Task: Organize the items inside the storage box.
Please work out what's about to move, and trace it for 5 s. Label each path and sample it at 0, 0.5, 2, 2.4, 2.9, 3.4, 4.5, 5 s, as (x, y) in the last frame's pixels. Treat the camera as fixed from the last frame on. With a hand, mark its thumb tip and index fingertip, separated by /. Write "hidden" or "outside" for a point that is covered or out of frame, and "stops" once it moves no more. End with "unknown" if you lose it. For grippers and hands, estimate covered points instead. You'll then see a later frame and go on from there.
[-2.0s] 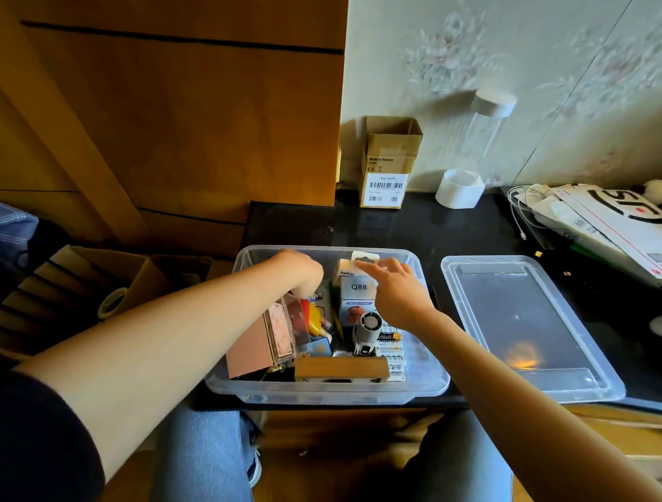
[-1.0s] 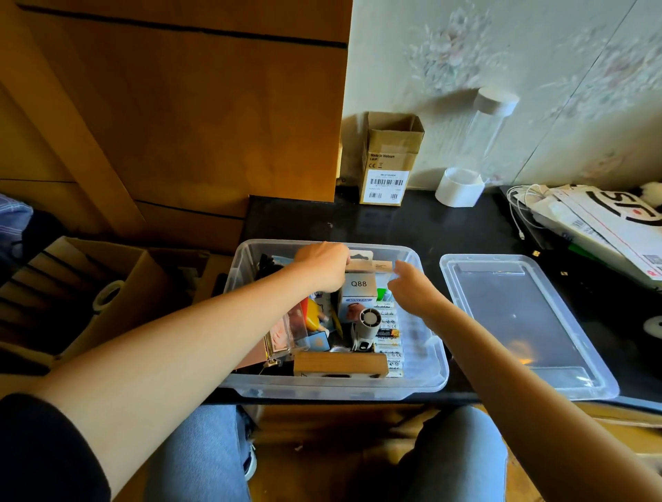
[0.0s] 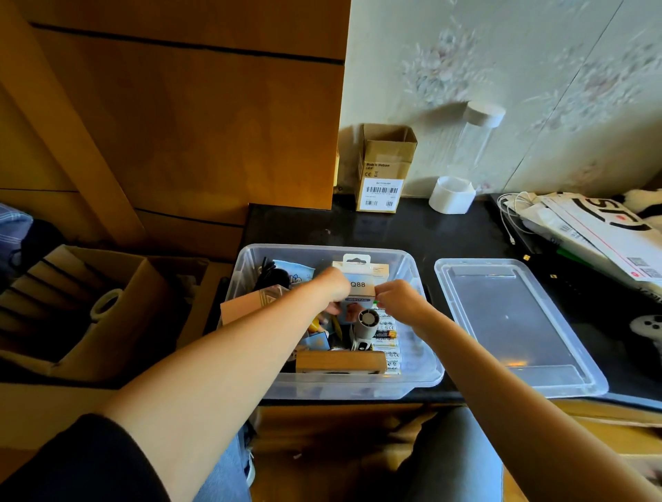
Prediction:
pink rose box with clear lid: (251, 305) (251, 305) (271, 266) (269, 267) (271, 260) (274, 258) (308, 314) (263, 315)
small white handheld fan: (366, 323) (366, 324) (358, 330) (354, 336) (352, 337) (358, 325) stops
left hand: (340, 288)/(341, 290) (325, 271)/(320, 281) (307, 286)/(290, 222) (277, 267)/(269, 234) (275, 266)/(266, 237) (272, 266)/(267, 235) (304, 327)/(299, 272) (252, 301)/(256, 275)
right hand: (385, 299)/(369, 302) (363, 312)/(378, 314) (353, 313)/(348, 313) (343, 318)/(335, 324) (341, 325)/(338, 335) (355, 303)/(356, 312) (316, 269)/(316, 282) (291, 271)/(294, 257)

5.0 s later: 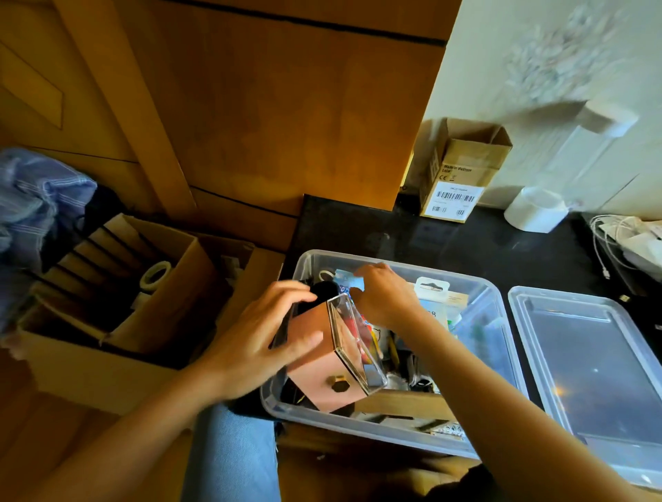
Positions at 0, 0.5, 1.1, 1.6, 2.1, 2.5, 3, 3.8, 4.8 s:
white cylindrical gadget with loop strap: (327, 276) (333, 283) (341, 291) (357, 286) (416, 291) (457, 357) (453, 379) (441, 388) (429, 390)
light blue cartoon wipes packet: (350, 281) (346, 284) hidden hidden hidden (362, 288) stops
left hand: (322, 336)/(321, 295) (322, 258)/(340, 254) (329, 266)/(340, 266) (328, 245)/(342, 242) (430, 288)/(424, 253) (461, 345)/(446, 332) (462, 384)/(450, 368) (417, 372)/(416, 368) (380, 369)/(372, 358)
right hand: (351, 285)/(355, 269) (355, 300)/(359, 298) (354, 290)/(339, 278) (358, 264)/(363, 272) (446, 245)/(442, 246) (474, 326)/(458, 311) (447, 372)/(441, 357) (446, 380)/(432, 368) (438, 380)/(441, 376)

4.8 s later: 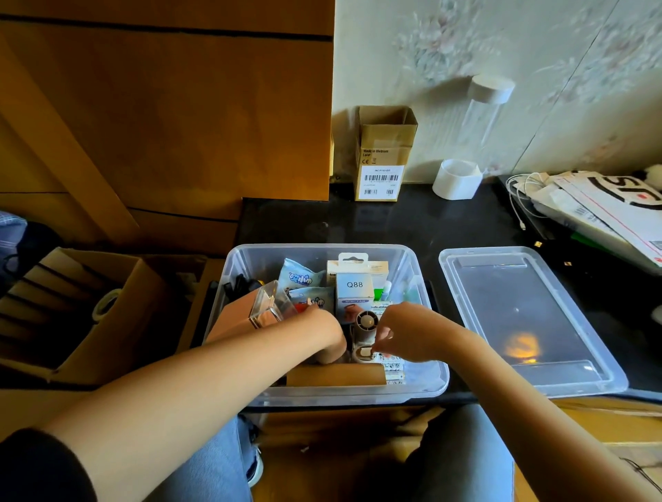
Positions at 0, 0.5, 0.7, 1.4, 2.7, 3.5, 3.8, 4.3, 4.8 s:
pink rose box with clear lid: (246, 316) (246, 316) (246, 316) (246, 316) (219, 306) (251, 271) (251, 287) (219, 288) (219, 288)
light blue cartoon wipes packet: (299, 274) (299, 274) (299, 274) (299, 274) (310, 290) (325, 268) (335, 266) (355, 270) (287, 334)
left hand: (320, 343)/(316, 336) (359, 350)/(355, 350) (365, 351)/(362, 346) (316, 281)/(322, 272) (261, 281)/(247, 239) (250, 230)/(251, 228) (261, 247)/(255, 228) (284, 246)/(293, 230) (275, 326)/(277, 321)
right hand: (368, 340)/(374, 338) (385, 324)/(386, 331) (387, 331)/(379, 335) (374, 292)/(359, 293) (300, 280)/(295, 271) (327, 258)/(333, 258) (341, 253)/(347, 259) (366, 253)/(361, 256) (335, 271)/(329, 282)

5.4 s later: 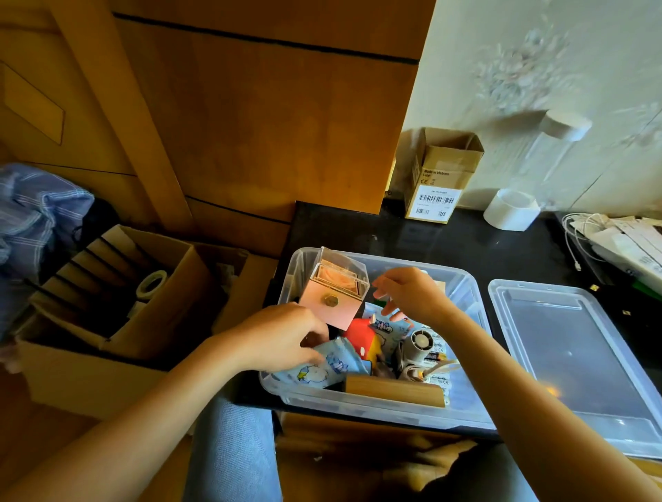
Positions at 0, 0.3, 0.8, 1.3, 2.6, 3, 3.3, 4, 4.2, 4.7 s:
pink rose box with clear lid: (334, 289) (334, 289) (334, 289) (345, 273) (455, 281) (473, 300) (473, 300) (480, 303) (496, 301) (493, 295)
light blue cartoon wipes packet: (323, 364) (325, 299) (332, 298) (343, 317) (354, 272) (342, 287) (350, 299) stops
left hand: (330, 358)/(328, 355) (318, 290)/(311, 292) (321, 285)/(312, 283) (338, 301)/(331, 260) (340, 256)/(352, 237) (339, 267)/(344, 263) (319, 280)/(321, 283) (310, 329)/(309, 316) (319, 330)/(318, 302) (322, 335)/(341, 318)
right hand: (382, 280)/(374, 287) (363, 322)/(358, 303) (342, 345)/(340, 309) (373, 294)/(364, 299) (458, 256)/(437, 268) (478, 274)/(445, 282) (475, 275)/(439, 285) (474, 279)/(437, 282) (481, 277)/(439, 280) (485, 280)/(443, 279)

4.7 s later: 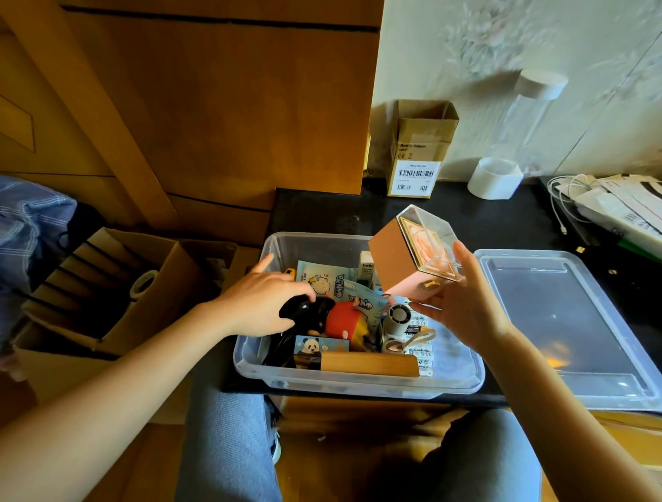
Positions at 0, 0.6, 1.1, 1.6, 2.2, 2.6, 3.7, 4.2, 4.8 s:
pink rose box with clear lid: (415, 254) (413, 254) (399, 268) (400, 267) (405, 263) stops
colourful panda box: (321, 349) (321, 349) (321, 349) (327, 345) (329, 296) (326, 266) (333, 294) stops
coiled black cable: (282, 347) (282, 347) (282, 347) (282, 347) (282, 347) (282, 347) (300, 361) (277, 305) (303, 274)
left hand: (299, 317)/(318, 300) (315, 290)/(330, 282) (337, 310)/(342, 304) (304, 325)/(326, 318) (333, 291)/(319, 276) (325, 244)/(312, 245) (319, 344)/(317, 325) (292, 273)/(291, 255) (322, 269)/(318, 241)
right hand: (453, 248)/(417, 252) (454, 248)/(417, 252) (427, 254)/(405, 262) (432, 256)/(406, 261) (440, 253)/(412, 259) (447, 252)/(415, 257) (441, 256)/(413, 259) stops

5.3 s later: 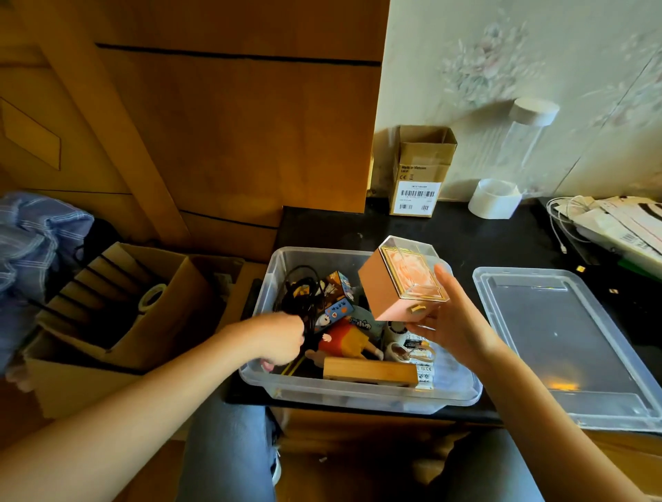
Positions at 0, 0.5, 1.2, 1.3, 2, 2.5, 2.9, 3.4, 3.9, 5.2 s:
pink rose box with clear lid: (403, 279) (405, 278) (408, 277) (407, 278) (409, 276) (406, 278) (408, 276) (406, 278) (371, 277) (303, 303)
coiled black cable: (299, 297) (299, 297) (299, 297) (299, 297) (299, 297) (308, 345) (328, 265) (314, 261) stops
yellow tweezers: (293, 365) (288, 364) (281, 361) (287, 350) (326, 281) (320, 280) (320, 280) hidden hidden hidden
left hand: (299, 347)/(290, 355) (297, 377)/(289, 370) (281, 348)/(278, 363) (278, 341)/(268, 356) (289, 292)/(303, 288) (289, 340)/(303, 330) (323, 260)/(318, 275) (305, 257)/(288, 241) (361, 278)/(351, 259) (295, 272)/(291, 280)
right hand: (437, 272)/(409, 274) (439, 271)/(411, 277) (441, 271)/(413, 275) (442, 271)/(412, 275) (444, 270)/(411, 272) (441, 268)/(409, 272) (441, 269)/(411, 274) (440, 271)/(411, 275) (391, 278)/(377, 269) (341, 339)/(339, 335)

